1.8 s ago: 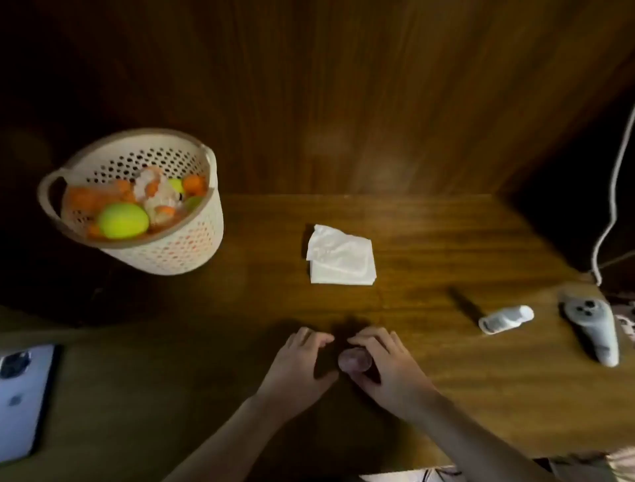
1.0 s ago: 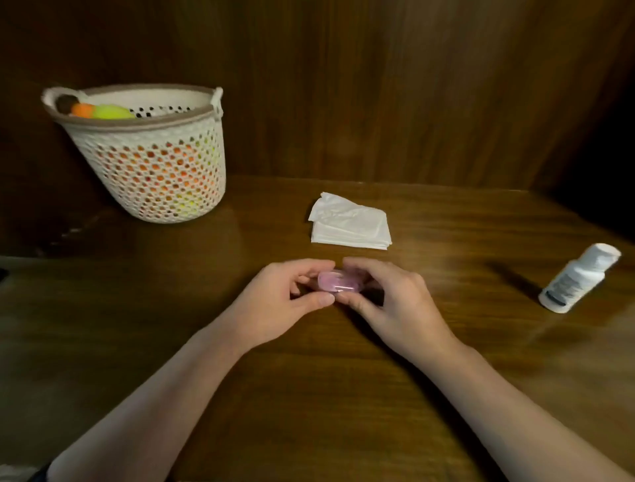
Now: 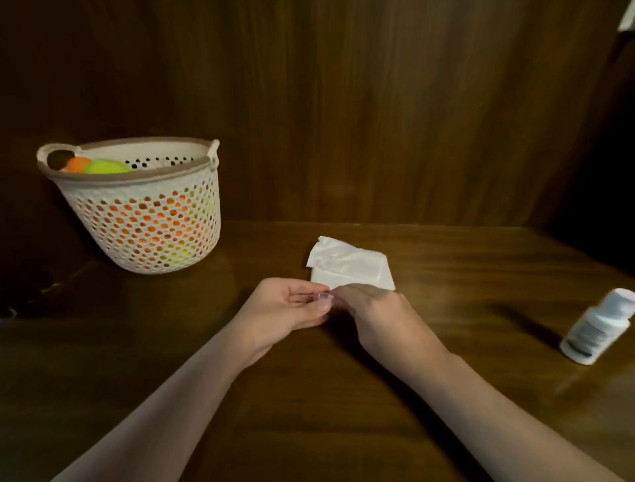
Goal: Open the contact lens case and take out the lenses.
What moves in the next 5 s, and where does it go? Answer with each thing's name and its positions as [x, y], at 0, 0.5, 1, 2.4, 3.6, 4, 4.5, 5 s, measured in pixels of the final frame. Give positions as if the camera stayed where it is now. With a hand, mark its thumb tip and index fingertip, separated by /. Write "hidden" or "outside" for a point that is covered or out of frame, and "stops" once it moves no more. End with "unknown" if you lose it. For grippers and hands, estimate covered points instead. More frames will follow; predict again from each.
clear plastic hinged box: [325, 297] [326, 300] [327, 297] [337, 309] [332, 307] [328, 305] [330, 306] [340, 301]
clear two-well contact lens case: hidden hidden hidden [337, 314] [365, 283] [367, 312] [362, 314] hidden
pink lens case cap: hidden hidden hidden [345, 311] [372, 284] [374, 310] hidden hidden
pink lens case cap: hidden hidden hidden [330, 310] [356, 278] [359, 307] [355, 310] hidden
left hand: [329, 306]/[329, 288] [327, 311]/[326, 293] [325, 313]/[327, 289] [334, 323]/[334, 282] [328, 320]/[326, 280] [327, 315]/[318, 262] [323, 314]/[322, 273] [327, 306]/[323, 284]
right hand: [346, 305]/[325, 293] [354, 314]/[334, 299] [348, 305]/[332, 292] [336, 315]/[344, 305] [367, 281]/[369, 274] [370, 296]/[367, 304] [355, 287]/[357, 274] [337, 316]/[334, 289]

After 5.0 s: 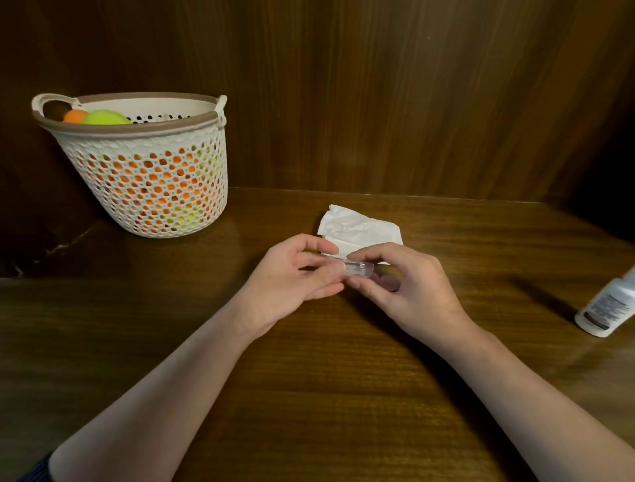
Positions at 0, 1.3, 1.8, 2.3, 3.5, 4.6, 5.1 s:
clear plastic hinged box: [355, 268] hidden [285, 250] stops
left hand: [341, 272]/[337, 252] [325, 272]/[327, 249] [338, 294]/[343, 282] stops
right hand: [351, 283]/[348, 256] [330, 296]/[339, 260] [341, 297]/[349, 287] [342, 300]/[348, 294] [343, 302]/[351, 276] [338, 304]/[347, 269] [340, 309]/[346, 270]

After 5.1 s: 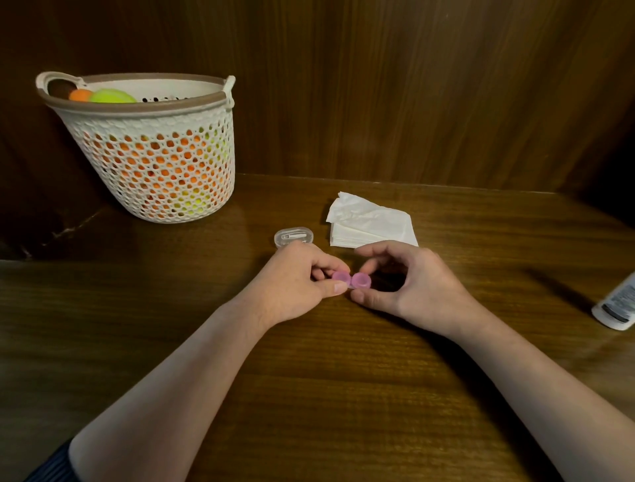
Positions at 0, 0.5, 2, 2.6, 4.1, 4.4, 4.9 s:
pink lens case cap: [361, 280] [361, 281] [383, 250] [395, 275] hidden hidden hidden
pink lens case cap: [341, 277] [341, 278] [341, 277] [341, 278] [353, 281] stops
left hand: [343, 281]/[353, 266] [344, 282]/[354, 268] [343, 282]/[353, 267] [344, 281]/[355, 261] [367, 302]/[347, 276] [354, 296]/[346, 281] [348, 294]/[344, 279]
right hand: [350, 297]/[356, 257] [347, 299]/[352, 253] [377, 260]/[374, 243] [386, 261]/[389, 268] [366, 294]/[341, 267] [362, 290]/[352, 276] [345, 290]/[352, 277]

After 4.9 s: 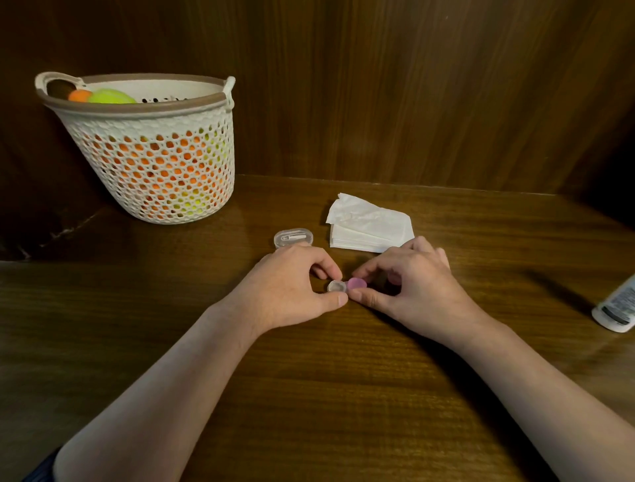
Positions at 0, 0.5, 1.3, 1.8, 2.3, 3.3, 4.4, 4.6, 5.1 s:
pink lens case cap: [356, 285] [358, 286] [359, 288] [360, 288] [359, 289] hidden [356, 302] [356, 302] [362, 296]
left hand: [348, 296]/[344, 280] [343, 295]/[348, 282] [345, 296]/[352, 281] [344, 297]/[350, 283] [341, 296]/[350, 281] [342, 301]/[355, 287] stops
right hand: [345, 292]/[352, 278] [345, 293]/[356, 284] [351, 298]/[357, 289] [347, 287]/[359, 283] [346, 283]/[376, 292] [344, 297]/[372, 302] [342, 310]/[373, 308] [345, 308]/[375, 307] [344, 302]/[376, 300]

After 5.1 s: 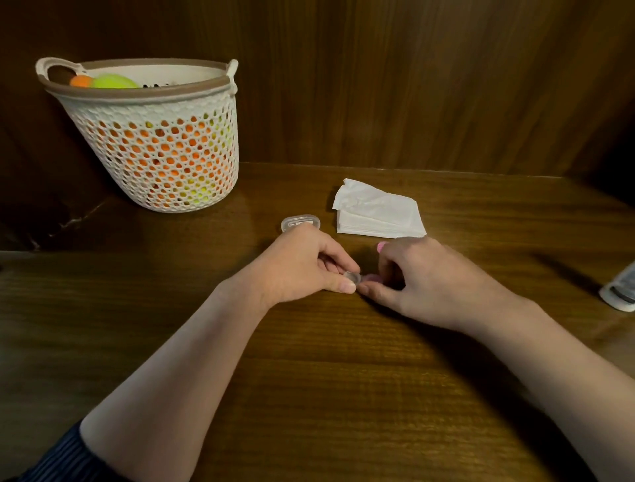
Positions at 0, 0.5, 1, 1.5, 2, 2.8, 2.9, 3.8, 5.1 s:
pink lens case cap: [371, 279] [372, 281] [373, 280] [375, 279] [375, 278] [375, 280] [375, 281] [377, 280] [386, 255]
right hand: [354, 285]/[385, 283] [365, 292]/[357, 268] [364, 291]/[362, 273] [364, 289]/[367, 273] [365, 292]/[366, 268] [372, 293]/[360, 260] [365, 303]/[361, 253] [371, 298]/[366, 253] [386, 262]/[380, 249]

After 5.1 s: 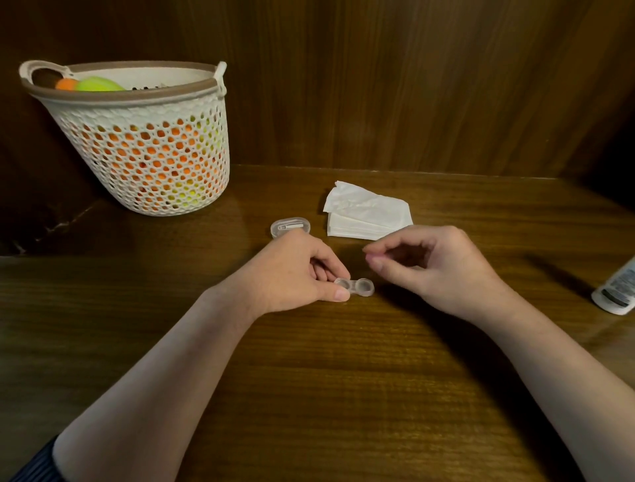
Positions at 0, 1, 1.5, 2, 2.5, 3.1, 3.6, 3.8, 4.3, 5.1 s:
clear two-well contact lens case: [354, 287] [353, 286] [350, 283] [347, 283] [285, 309] hidden outside outside outside outside
pink lens case cap: [374, 258] [399, 265] hidden hidden hidden hidden hidden hidden hidden hidden
left hand: [346, 293]/[351, 277] [346, 291]/[353, 275] [342, 290]/[349, 272] [337, 289]/[346, 271] [278, 318]/[283, 293] unknown
right hand: [374, 266]/[368, 252] [361, 288]/[357, 258] [354, 297]/[355, 273] [352, 292]/[350, 277] [292, 327]/[287, 299] unknown

